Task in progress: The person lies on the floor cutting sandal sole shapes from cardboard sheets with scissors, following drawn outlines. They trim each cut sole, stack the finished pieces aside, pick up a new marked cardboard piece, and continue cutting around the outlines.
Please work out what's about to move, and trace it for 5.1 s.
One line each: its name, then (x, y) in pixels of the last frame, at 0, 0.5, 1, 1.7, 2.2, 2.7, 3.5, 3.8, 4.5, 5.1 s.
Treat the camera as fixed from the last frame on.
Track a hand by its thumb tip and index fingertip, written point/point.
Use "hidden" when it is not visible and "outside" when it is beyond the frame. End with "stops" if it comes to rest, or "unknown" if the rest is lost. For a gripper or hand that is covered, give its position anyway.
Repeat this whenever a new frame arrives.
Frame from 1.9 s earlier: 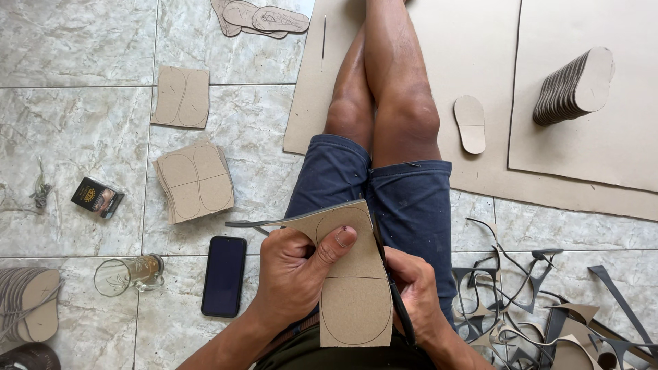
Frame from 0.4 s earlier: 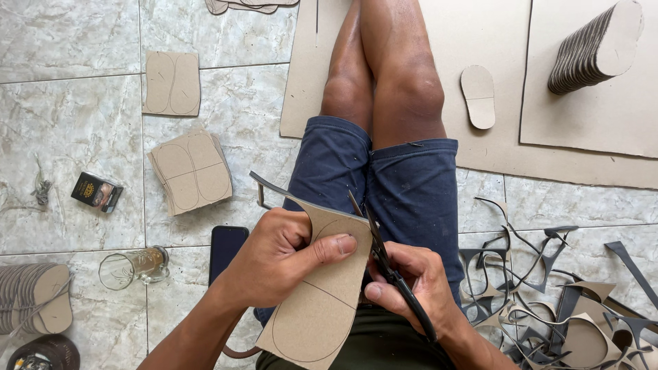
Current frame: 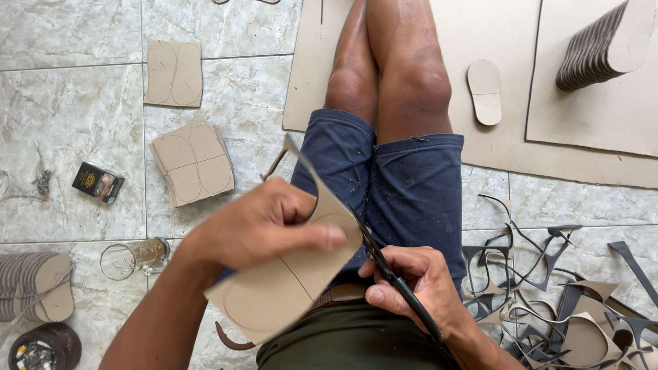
black scissors: (389, 270) (392, 258) (397, 256) (393, 260) (388, 265) (390, 268) (403, 280) (407, 282) (403, 279) (394, 271)
cardboard sole piece with dark backing: (291, 267) (297, 232) (301, 232) (297, 208) (293, 189) (315, 193) (342, 220) (352, 233) (358, 260) (348, 281)
left hand: (344, 227)/(300, 243) (343, 221)/(354, 228) (346, 226)/(353, 230) (342, 223)/(340, 240) (332, 225)/(323, 231) (326, 210)/(331, 216) (351, 232)/(362, 246) (339, 222)/(350, 226) (348, 242)/(363, 243) (342, 253)/(360, 251)
right hand: (370, 292)/(367, 275) (380, 274)/(360, 236) (393, 281)/(370, 242) (386, 284)/(365, 255) (390, 301)/(369, 268) (380, 289)/(366, 256) (370, 282)/(375, 268) (377, 284)/(379, 273) (374, 284)/(368, 263) (375, 286)/(373, 271)

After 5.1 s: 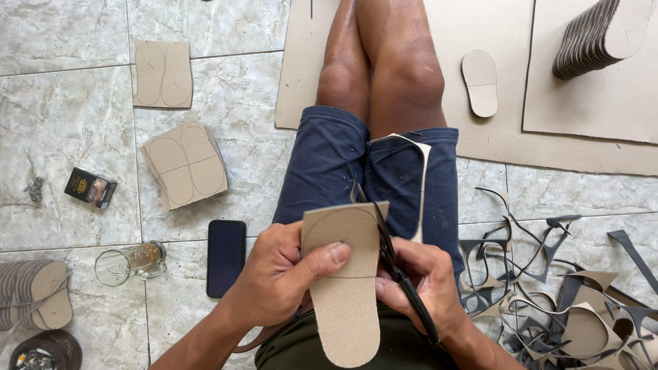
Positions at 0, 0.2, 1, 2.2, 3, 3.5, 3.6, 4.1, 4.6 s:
black scissors: (393, 267) (392, 268) (392, 263) (387, 266) (385, 269) (397, 267) (400, 262) (421, 233) (406, 264)
cardboard sole piece with dark backing: (343, 280) (336, 283) (300, 237) (284, 229) (290, 229) (290, 225) (291, 223) (358, 234) (348, 215)
left hand: (336, 251)/(356, 247) (335, 252)/(353, 251) (346, 229)/(349, 213) (323, 228)/(332, 226) (325, 244)/(328, 235) (316, 242)/(312, 244) (324, 235)/(320, 240) (335, 216)/(356, 201) (329, 224)/(342, 202)
right hand: (374, 283)/(371, 268) (370, 282)/(376, 270) (374, 291)/(366, 263) (382, 302)/(368, 271) (382, 310)/(368, 275) (383, 304)/(396, 291) (387, 296)/(393, 280) (393, 263)/(389, 255) (375, 263)/(386, 257)

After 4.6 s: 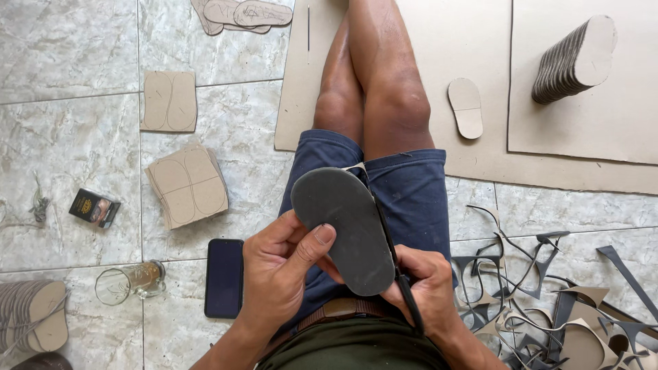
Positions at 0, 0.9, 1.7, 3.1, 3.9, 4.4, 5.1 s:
black scissors: (398, 272) (647, 179) (467, 196) (369, 222) (366, 246) (369, 256) (372, 254)
cardboard sole piece with dark backing: (344, 230) (545, 117) (462, 105) stops
marked cardboard sheet / sole: (188, 185) (188, 185) (188, 185) (180, 187) (262, 129) (306, 156) (311, 174)
thin cardboard offcut strip: (356, 169) (352, 187) hidden hidden hidden hidden hidden
left hand: (326, 232)/(337, 213) (378, 241)/(384, 206) outside (187, 205)/(157, 209) (296, 190)/(312, 194) (318, 207)/(328, 228) (313, 208)/(321, 225)
right hand: (369, 272)/(379, 266) (566, 168)/(555, 176) (446, 201)/(446, 206) (359, 235)/(354, 237) (367, 270)/(345, 237) (359, 280)/(347, 238) (353, 268)/(360, 260)

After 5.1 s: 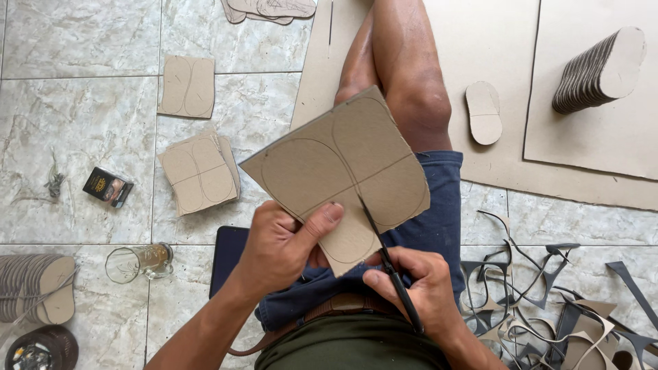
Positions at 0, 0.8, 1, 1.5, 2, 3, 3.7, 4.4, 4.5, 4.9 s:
black scissors: (388, 262) (396, 264) (403, 272) (396, 267) (395, 265) (397, 269) (396, 262) (404, 264) stops
marked cardboard sheet / sole: (337, 177) (351, 216) (357, 218) (347, 223) (351, 237) (336, 262) (311, 222) (320, 235) (318, 232) (316, 223)
cardboard half with one sole outline: hidden (398, 193) (407, 178) (403, 191) (410, 205) (407, 226) (395, 217) (355, 191) (361, 181) (354, 179)
left hand: (333, 212)/(339, 230) (344, 220)/(348, 238) (357, 222)/(364, 243) (335, 205)/(343, 222) (347, 216)/(358, 224) (355, 235)/(362, 245) (370, 243)/(367, 222) (353, 240)/(363, 242) (350, 241)/(360, 241) (347, 233)/(355, 234)
right hand: (367, 276)/(374, 268) (382, 284)/(376, 280) (372, 280)/(381, 246) (368, 279)/(379, 270) (379, 275)/(386, 269) (379, 282)/(379, 269) (380, 283)/(374, 263) (401, 292)/(384, 263) (398, 291)/(383, 267) (399, 293)/(383, 270)

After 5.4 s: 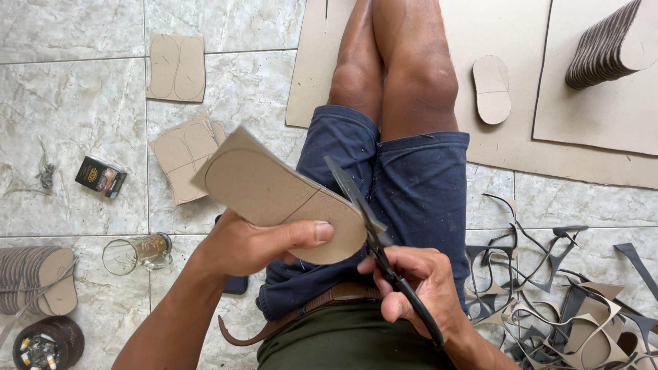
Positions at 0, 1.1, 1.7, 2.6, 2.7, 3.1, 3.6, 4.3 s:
black scissors: (389, 269) (405, 280) (421, 297) (422, 284) (419, 279) (416, 288) (410, 282) (399, 276)
marked cardboard sheet / sole: (283, 200) (326, 209) (359, 247) (382, 284) (383, 285) (382, 296) (364, 300) (314, 289)
cardboard half with one sole outline: (347, 187) hidden hidden (375, 194) stops
left hand: (319, 228)/(321, 221) (338, 221)/(348, 219) (369, 253)/(378, 266) (366, 245)/(375, 246) (369, 247)/(378, 248) (371, 253)/(384, 246) (367, 259)/(380, 258) (351, 239)/(352, 251)
right hand: (388, 309)/(365, 272) (402, 328)/(391, 287) (385, 300)/(391, 283) (389, 301)/(384, 263) (392, 301)/(385, 263) (387, 300)/(388, 271) (395, 299)/(387, 277) (387, 303)/(381, 284)

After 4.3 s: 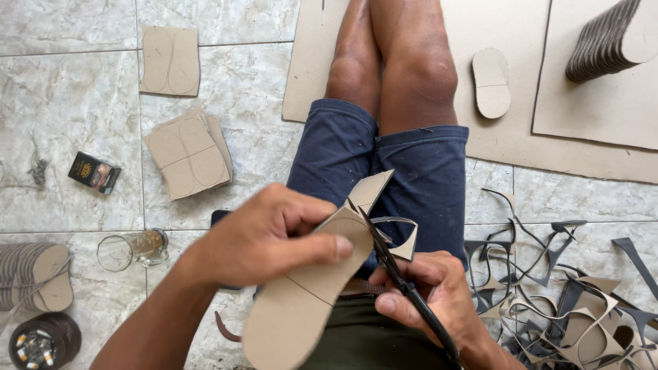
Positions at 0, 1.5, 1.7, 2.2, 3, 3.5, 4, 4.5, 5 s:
black scissors: (396, 273) (409, 269) (407, 270) (401, 272) (457, 264) (446, 267) (472, 242) outside (526, 193)
marked cardboard sheet / sole: (308, 288) (299, 246) (295, 234) (291, 216) (386, 250) (381, 226) (401, 227) outside (526, 88)
cardboard half with one sole outline: (370, 191) (378, 190) (381, 189) (377, 191) (399, 193) (399, 193) (399, 193) (401, 212) (381, 207)
left hand: (346, 237)/(347, 249) (349, 244)/(346, 264) (344, 240)/(344, 251) (333, 238)/(319, 255) (361, 226)/(358, 182) (374, 248)/(386, 214) (398, 250)/(408, 223) (409, 260)/(440, 240) (369, 226)/(376, 205)
right hand: (383, 301)/(377, 282) (416, 311)/(379, 255) (407, 308)/(380, 268) (405, 314)/(382, 276) (404, 286)/(405, 263) (419, 280)/(416, 254) (451, 254)/(434, 257) (644, 227)/(638, 220) (503, 190)/(499, 204)

